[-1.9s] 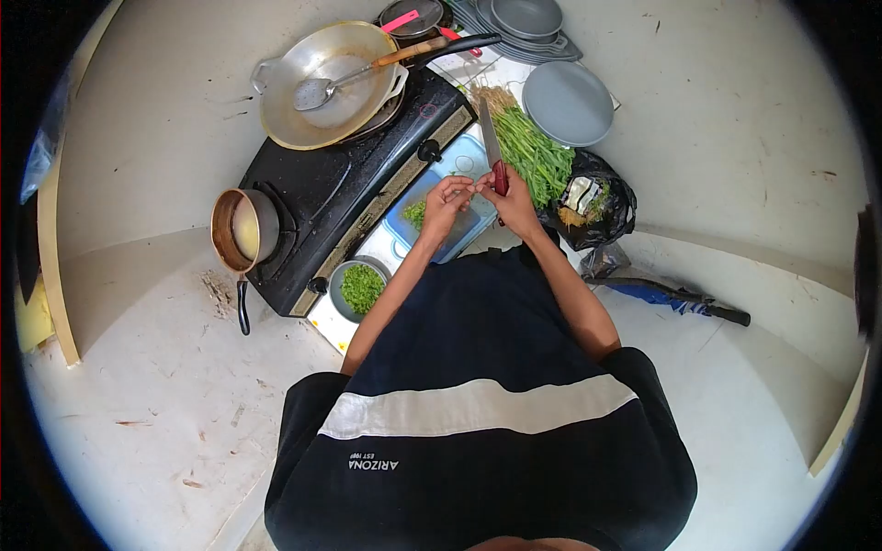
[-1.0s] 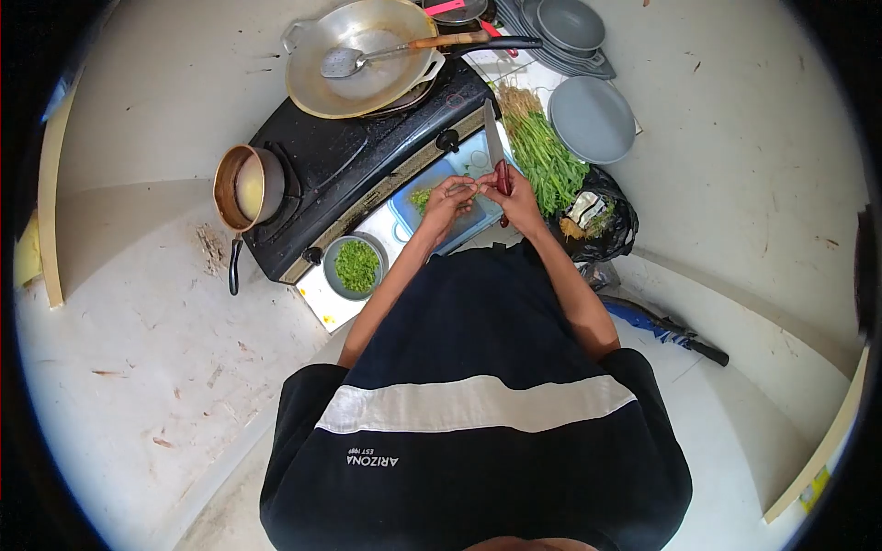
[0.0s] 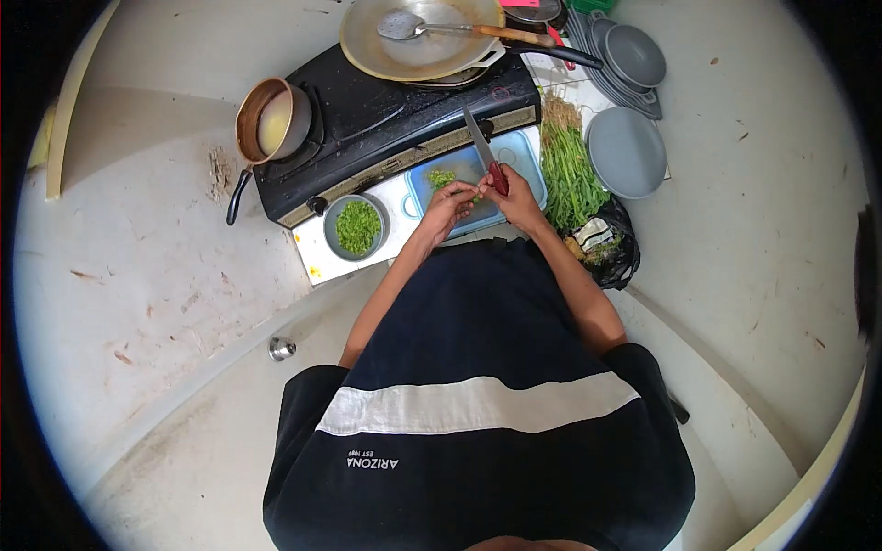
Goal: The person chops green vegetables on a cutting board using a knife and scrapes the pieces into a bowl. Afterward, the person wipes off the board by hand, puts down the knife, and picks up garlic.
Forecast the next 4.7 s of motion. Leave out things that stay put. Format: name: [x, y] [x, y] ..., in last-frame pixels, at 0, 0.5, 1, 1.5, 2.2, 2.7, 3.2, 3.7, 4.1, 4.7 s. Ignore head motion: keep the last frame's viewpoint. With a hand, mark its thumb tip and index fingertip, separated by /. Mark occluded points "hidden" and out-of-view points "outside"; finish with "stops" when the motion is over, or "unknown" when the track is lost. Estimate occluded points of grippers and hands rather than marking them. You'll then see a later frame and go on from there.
red-handled kitchen knife: [485, 153] [469, 170] [467, 168] [476, 161] [504, 154] [511, 153] [510, 150] [507, 147] [497, 146] [503, 157]
small bunch of green sprigs: [475, 196] [466, 207] [459, 211] [463, 202] [481, 191] [492, 186] [487, 175] [480, 175] [457, 178] [448, 191]
left hand: [475, 187]/[477, 187] [463, 202]/[464, 203] [453, 210]/[455, 209] [447, 203]/[450, 199] [474, 194]/[477, 183] [491, 186]/[494, 180] [487, 173]/[488, 164] [474, 168]/[475, 160] [452, 167]/[454, 162] [444, 185]/[445, 179]
right hand: [482, 184]/[490, 179] [468, 199]/[472, 190] [464, 199]/[470, 193] [468, 191]/[475, 186] [489, 181]/[494, 176] [496, 179]/[504, 176] [491, 175]/[499, 169] [491, 173]/[497, 168] [497, 168]/[502, 164] [504, 177]/[506, 173]

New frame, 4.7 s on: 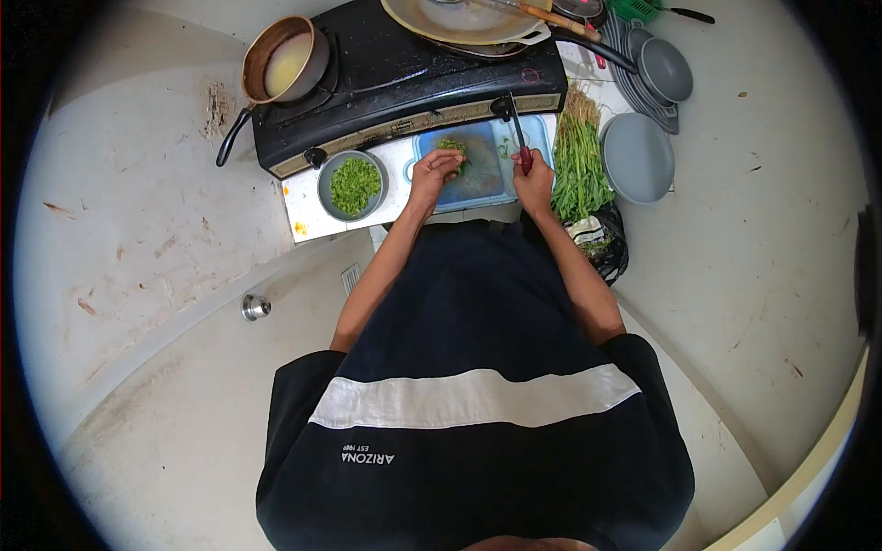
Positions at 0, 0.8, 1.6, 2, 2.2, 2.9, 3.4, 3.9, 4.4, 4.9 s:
red-handled kitchen knife: [521, 138] [451, 184] [449, 193] [450, 200] [449, 199] [451, 193] stops
small bunch of green sprigs: [460, 161] [423, 190] [425, 188] stops
left hand: [458, 154]/[459, 149] [427, 182]/[425, 178] stops
right hand: [519, 158]/[521, 155] [459, 198]/[472, 195] [455, 203]/[468, 198] [456, 210]/[467, 202] [454, 208]/[466, 201] stops

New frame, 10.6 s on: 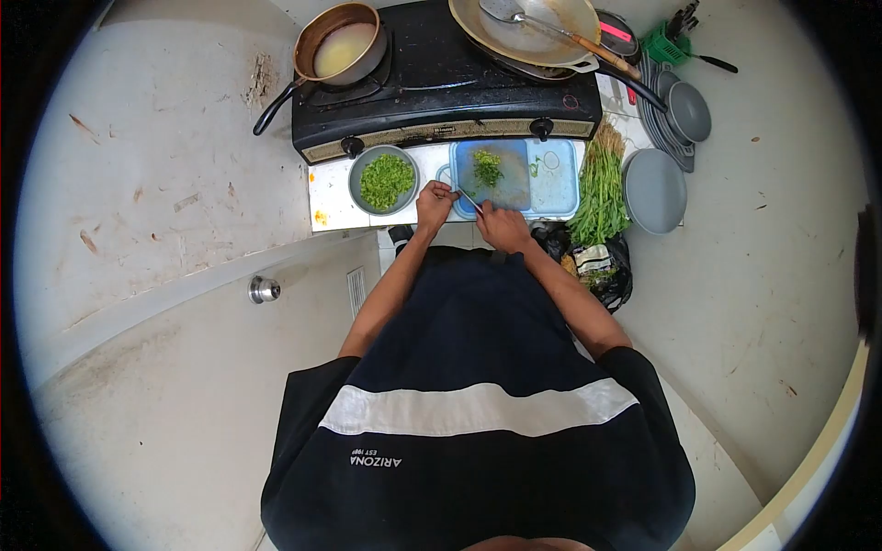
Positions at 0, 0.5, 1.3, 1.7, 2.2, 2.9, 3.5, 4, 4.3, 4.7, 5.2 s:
red-handled kitchen knife: [473, 202] [473, 205] [483, 194] [489, 193] [518, 198] [560, 208] [560, 201] [561, 199] [565, 198] [580, 190] [572, 190]
small green leaf scraps: [535, 167] [535, 167] [535, 167] [535, 167] [535, 167] [535, 166] [531, 182] [534, 186] hidden hidden hidden
left hand: [459, 190]/[449, 188] [459, 190]/[450, 188] [472, 196]/[482, 177] [465, 196]/[465, 161] [492, 187]/[495, 170] [534, 164]/[538, 160] [534, 177]/[536, 175] [537, 177]/[545, 177] [541, 176]/[554, 171] [542, 188]/[553, 179] [538, 177]/[544, 175]
right hand: [477, 213]/[489, 208] [479, 219]/[491, 213] [494, 212]/[503, 205] [500, 210]/[510, 206] [523, 218]/[534, 217] [553, 225]/[559, 232] [555, 216]/[560, 223] [555, 215]/[559, 222] [556, 212]/[561, 219] [556, 201]/[573, 195] [555, 207]/[563, 207]

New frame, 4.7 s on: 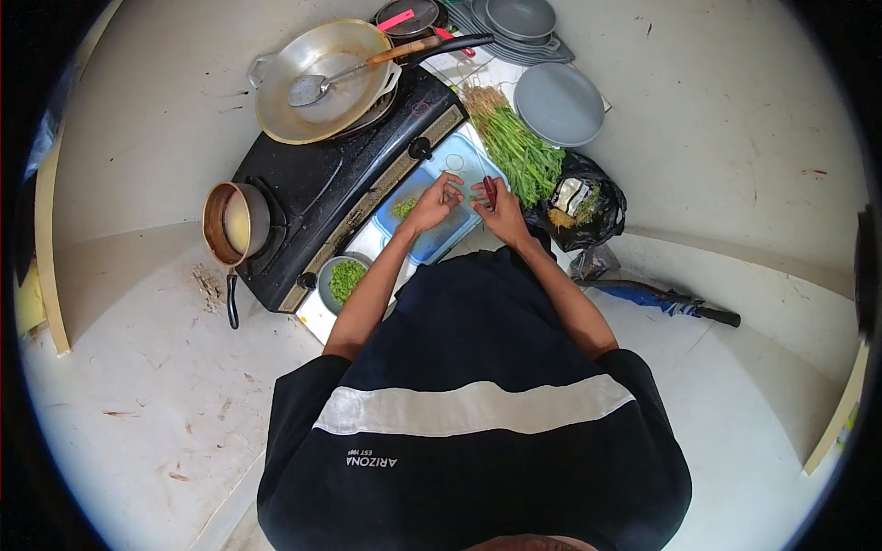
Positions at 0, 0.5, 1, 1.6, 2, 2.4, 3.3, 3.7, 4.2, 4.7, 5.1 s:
red-handled kitchen knife: [485, 172] [482, 176] [491, 179] [499, 172] [504, 168] [506, 168] [499, 164] [503, 168] [507, 169] [500, 165] [492, 163]
left hand: [459, 196]/[462, 180] [448, 190]/[451, 184] [434, 191]/[448, 184] [441, 189]/[447, 185] [465, 185]/[466, 182] [477, 191]/[480, 188] [474, 189]/[470, 180] [474, 193]/[472, 187] [445, 170]/[441, 167] [462, 185]/[466, 184] [470, 195]/[471, 194]
right hand: [473, 199]/[483, 181] [480, 202]/[487, 196] [488, 203]/[496, 197] [486, 200]/[492, 195] [485, 197]/[493, 192] [484, 191]/[493, 187] [481, 187]/[487, 184] [483, 192]/[492, 188] [487, 193]/[494, 188] [480, 190]/[487, 186] [475, 190]/[480, 184]

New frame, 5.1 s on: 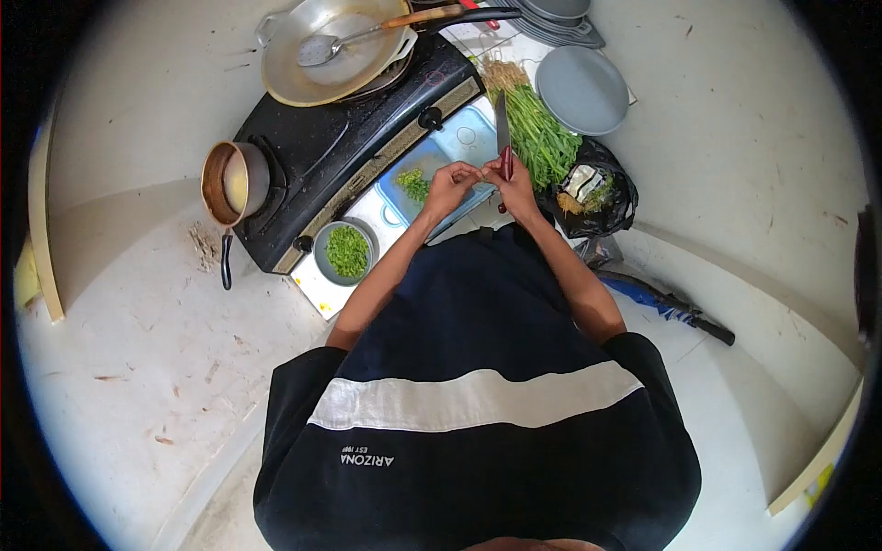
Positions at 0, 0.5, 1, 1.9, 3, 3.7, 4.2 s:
red-handled kitchen knife: [504, 142] [478, 147] [459, 153] [439, 195] [422, 194] [431, 207] [433, 219]
small green leaf scraps: [480, 174] [463, 182] [448, 192] [411, 215] [403, 228] [402, 222] [408, 217]
left hand: [478, 172]/[479, 171] [462, 183]/[460, 177] [444, 191]/[446, 188] [404, 217]/[406, 211] [402, 231]/[401, 226] [400, 221]/[399, 218] [409, 217]/[406, 213]
right hand: [484, 168]/[490, 162] [465, 176]/[471, 170] [449, 185]/[457, 177] [437, 220]/[449, 219] [427, 216]/[442, 211] [441, 215]/[458, 209] [441, 227]/[456, 220]

